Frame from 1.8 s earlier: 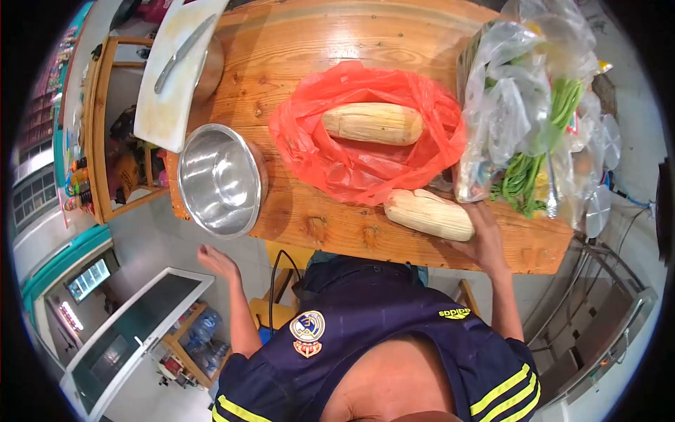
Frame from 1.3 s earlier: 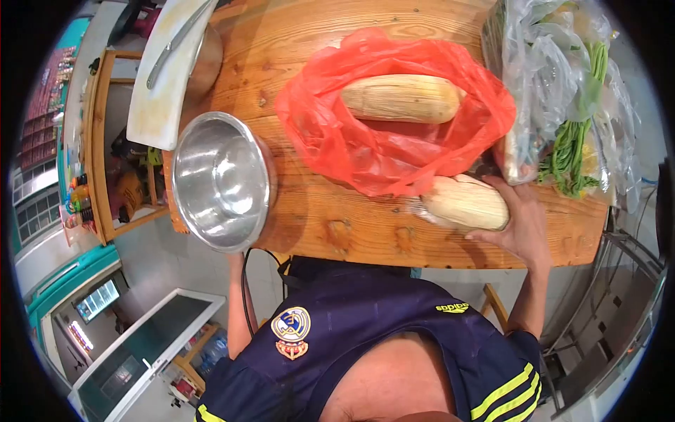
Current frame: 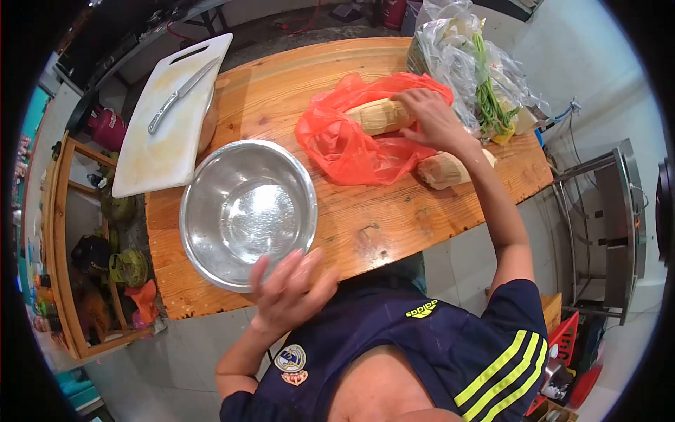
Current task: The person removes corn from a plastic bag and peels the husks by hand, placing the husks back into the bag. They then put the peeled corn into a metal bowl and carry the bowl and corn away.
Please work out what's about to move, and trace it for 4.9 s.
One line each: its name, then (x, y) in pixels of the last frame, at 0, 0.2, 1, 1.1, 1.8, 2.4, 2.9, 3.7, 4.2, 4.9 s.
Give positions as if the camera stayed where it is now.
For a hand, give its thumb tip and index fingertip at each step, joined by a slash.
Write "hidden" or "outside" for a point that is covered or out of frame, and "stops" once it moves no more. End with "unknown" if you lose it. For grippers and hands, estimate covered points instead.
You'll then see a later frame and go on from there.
ear of corn: (451, 169) (451, 169) (466, 160) (478, 150) (370, 110) (339, 135) (334, 137) (339, 135) (351, 102) (335, 123)
ear of corn in its husk: (380, 116) (381, 115) (396, 119) (396, 119) (380, 118) (370, 117) (408, 81) (364, 83) (367, 79) (372, 74)
red plastic bag: (369, 134) (369, 134) (378, 132) (377, 133) (383, 144) stops
left hand: (320, 275)/(329, 266) (318, 238)/(327, 219) (369, 190)/(381, 172) (370, 199)/(379, 184) (395, 151)/(361, 105) (358, 142)/(343, 131) (353, 143)/(335, 132) (364, 148)/(346, 136) (388, 123)/(346, 97) (355, 125)/(330, 109)
right hand: (405, 128)/(397, 100) (398, 131)/(385, 97) (471, 186)/(466, 140) (478, 183)/(470, 131) (386, 139)/(369, 88) (386, 122)/(369, 93) (420, 98)/(403, 66) (377, 94)/(362, 64) (380, 75)/(369, 63) (428, 75)/(415, 78)

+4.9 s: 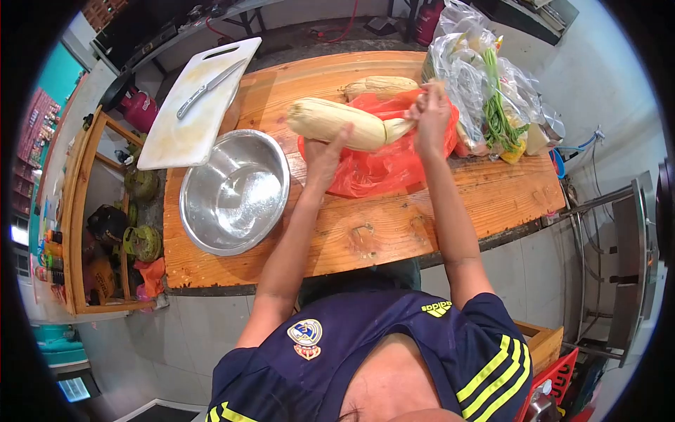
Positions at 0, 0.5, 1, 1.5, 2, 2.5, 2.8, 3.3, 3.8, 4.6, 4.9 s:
ear of corn: (337, 124) (345, 127) (348, 125) (357, 119) (357, 121) (358, 108) (348, 113) (357, 117) (356, 120) (312, 74) (314, 73)
left hand: (352, 127)/(335, 112) (366, 147)/(354, 121) (375, 144)/(354, 115) (373, 130)/(341, 114) (368, 122)/(346, 108) (368, 103)/(341, 90) (343, 106)/(326, 91) (360, 120)/(344, 90) (376, 122)/(360, 99) (329, 53)/(291, 49) (343, 57)/(303, 50)
right hand: (429, 85)/(416, 87) (353, 128)/(350, 104) (369, 104)/(371, 110) (397, 96)/(384, 101) (409, 97)/(395, 100) (418, 101)/(413, 102) (447, 96)/(436, 96) (383, 118)/(375, 110) (440, 93)/(428, 99) (418, 98)/(491, 89) (372, 129)/(396, 94)

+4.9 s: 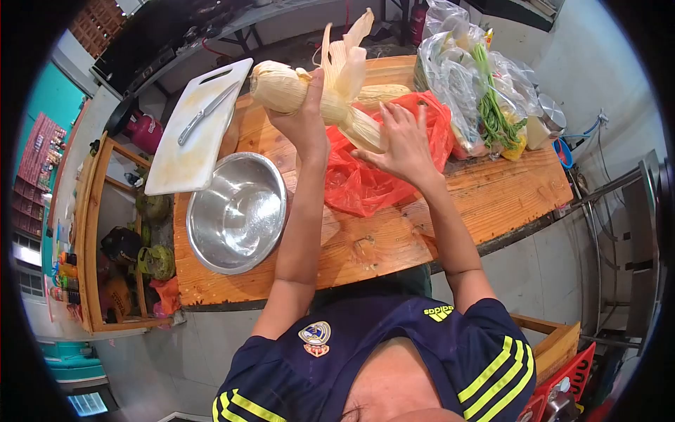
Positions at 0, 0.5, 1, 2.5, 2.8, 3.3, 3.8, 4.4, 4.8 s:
ear of corn: (297, 94) (349, 100) (361, 105) (348, 118) (358, 122) (340, 117) (347, 113) (362, 124) (369, 120)
left hand: (323, 75)/(284, 72) (383, 122)/(367, 89) (393, 138)/(380, 101) (312, 93)/(343, 83) (334, 95)/(355, 89) (303, 93)/(335, 86) (307, 97)/(345, 94) (331, 98)/(353, 99) (339, 86)/(364, 91)
right hand: (363, 143)/(384, 104) (357, 99)/(362, 59) (375, 102)/(378, 82) (398, 125)/(402, 119) (368, 102)/(374, 85) (403, 127)/(401, 128) (404, 104)/(402, 96) (375, 99)/(368, 104) (392, 91)/(388, 96)

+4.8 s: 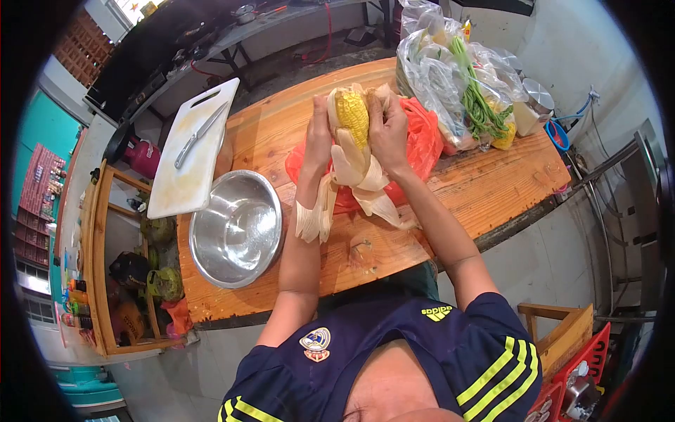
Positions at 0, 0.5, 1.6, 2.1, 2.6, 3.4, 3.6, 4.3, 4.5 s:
ear of corn: (351, 127) (346, 109) (350, 125) (349, 124) (344, 131) (332, 129) (319, 131) (323, 123) (343, 125)
left hand: (319, 98)/(344, 99) (363, 107)/(343, 94) (360, 125)/(352, 102) (364, 109)/(354, 104) (339, 110)/(325, 106) (327, 116)/(325, 115) (307, 121)/(309, 114) (327, 106)/(310, 95) (358, 116)/(340, 97)
right hand: (370, 96)/(368, 102) (372, 85)/(375, 88) (363, 99)/(362, 105) (377, 95)/(378, 110) (399, 101)/(389, 110) (402, 110)/(391, 120) (397, 112)/(385, 109) (388, 104)/(389, 90) (365, 99)/(363, 83)

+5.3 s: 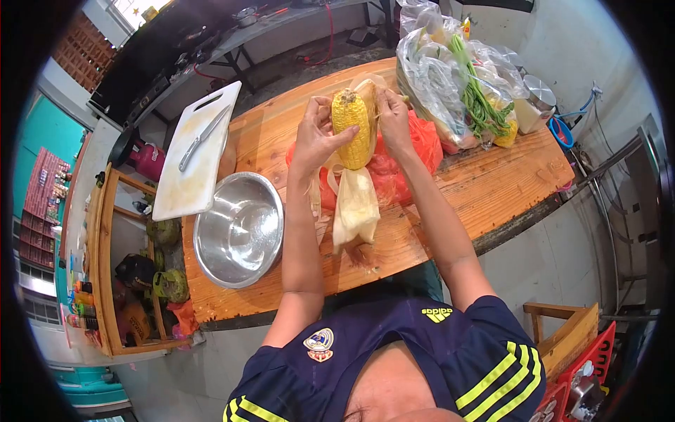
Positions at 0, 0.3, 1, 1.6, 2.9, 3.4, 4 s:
ear of corn: (351, 129) (350, 130) (345, 132) (344, 127) (342, 129) (343, 129) (311, 111)
left hand: (357, 127)/(339, 100) (355, 129)/(335, 100) (356, 137)/(344, 118) (355, 133)/(349, 115) (355, 134)/(322, 98) (358, 136)/(333, 105) (305, 93)/(308, 91)
right hand: (376, 89)/(364, 90) (365, 93)/(357, 99) (385, 93)/(369, 98) (363, 101)/(362, 100) (364, 110)/(362, 109) (364, 108)/(363, 106) (390, 105)/(388, 107)

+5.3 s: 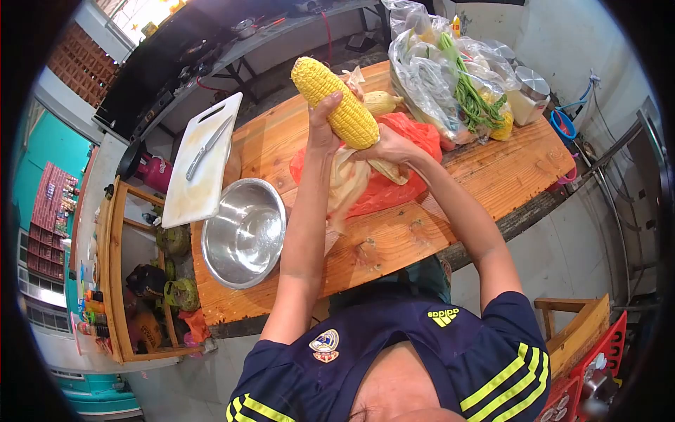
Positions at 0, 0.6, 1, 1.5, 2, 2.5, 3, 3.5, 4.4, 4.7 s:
ear of corn: (335, 103) (339, 115) (320, 111) (328, 112) (326, 111) (319, 120) (307, 116) (315, 107) (233, 145) (245, 195)
bunch of corn husks: (359, 174) (382, 171) (374, 167) (373, 169) (373, 171) (363, 174) (363, 174) (363, 174) (357, 156) (351, 164)
left hand: (338, 94)/(345, 81) (328, 87)/(343, 95) (296, 87)/(315, 91) (305, 85)/(325, 91) (301, 86)/(323, 88) (286, 101)/(319, 96) (284, 106)/(302, 98) (311, 92)/(307, 92) (249, 130)/(228, 124) (261, 214)/(237, 189)
right hand: (351, 157)/(344, 138) (373, 155)/(380, 148) (363, 139)/(365, 120) (358, 151)/(354, 125) (357, 152)/(352, 124) (346, 160)/(349, 127) (349, 151)/(350, 128) (358, 140)/(351, 132) (360, 165)/(361, 147) (375, 174)/(350, 136)

